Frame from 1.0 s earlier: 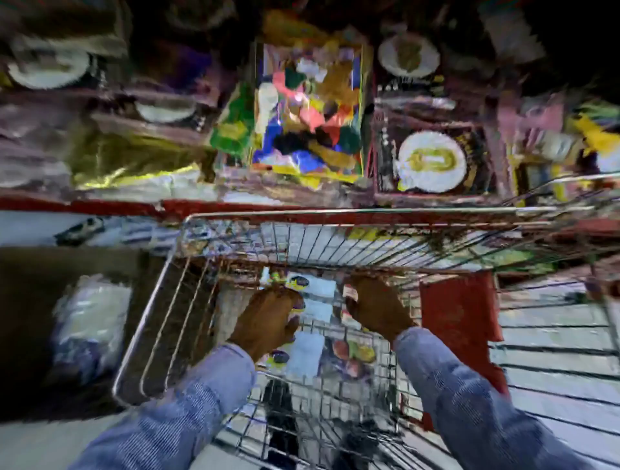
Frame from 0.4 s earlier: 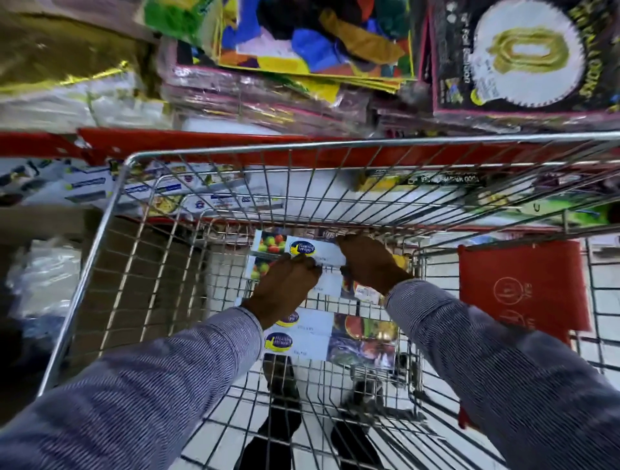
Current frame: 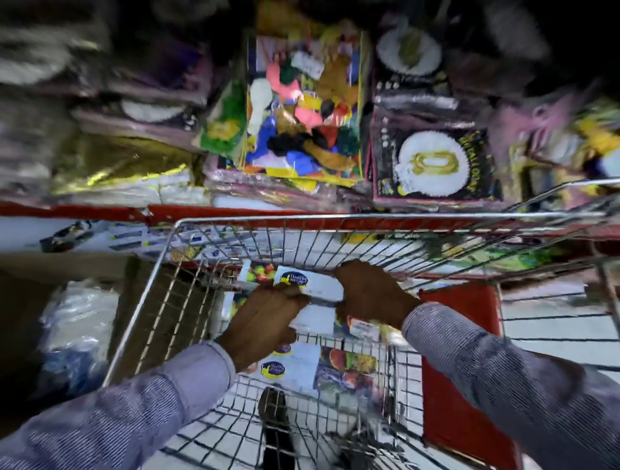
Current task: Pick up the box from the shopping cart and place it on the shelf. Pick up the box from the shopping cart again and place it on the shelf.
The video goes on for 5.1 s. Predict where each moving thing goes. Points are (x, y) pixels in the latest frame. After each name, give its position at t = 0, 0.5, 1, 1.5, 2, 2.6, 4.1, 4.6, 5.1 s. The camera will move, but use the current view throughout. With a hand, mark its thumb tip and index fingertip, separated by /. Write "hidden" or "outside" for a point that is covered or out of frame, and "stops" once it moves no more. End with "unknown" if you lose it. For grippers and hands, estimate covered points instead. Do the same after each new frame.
light blue cling film box with fruit pictures: (316, 286) (429, 77) outside outside outside outside hidden hidden hidden
light blue cling film box with price sticker: (312, 319) (402, 213) outside outside outside outside outside stops
left hand: (288, 336)/(304, 302) (348, 269)/(359, 137) outside outside outside outside (358, 258)/(349, 227) (289, 368)/(293, 362) (287, 365)/(291, 364)
right hand: (338, 307)/(336, 284) (497, 141)/(537, 94) outside outside outside outside (464, 141)/(437, 127) (350, 333)/(343, 314) (327, 361)/(325, 355)

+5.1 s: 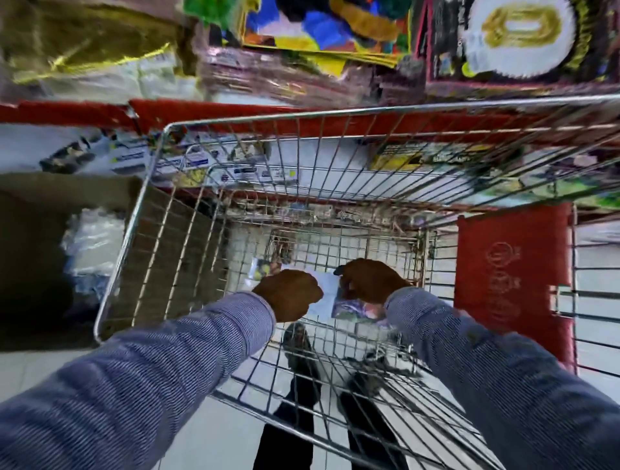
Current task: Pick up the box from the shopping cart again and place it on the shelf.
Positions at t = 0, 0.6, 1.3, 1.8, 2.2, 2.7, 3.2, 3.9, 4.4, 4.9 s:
light blue cling film box with fruit pictures: (325, 281) (339, 266) outside hidden hidden hidden hidden hidden hidden hidden
light blue cling film box with vegetable pictures: (319, 304) (320, 306) (498, 194) hidden hidden hidden hidden hidden hidden hidden
left hand: (304, 295)/(309, 293) (300, 302)/(309, 293) (374, 236)/(414, 126) unknown
right hand: (348, 292)/(346, 286) (350, 279)/(345, 255) (508, 1)/outside unknown

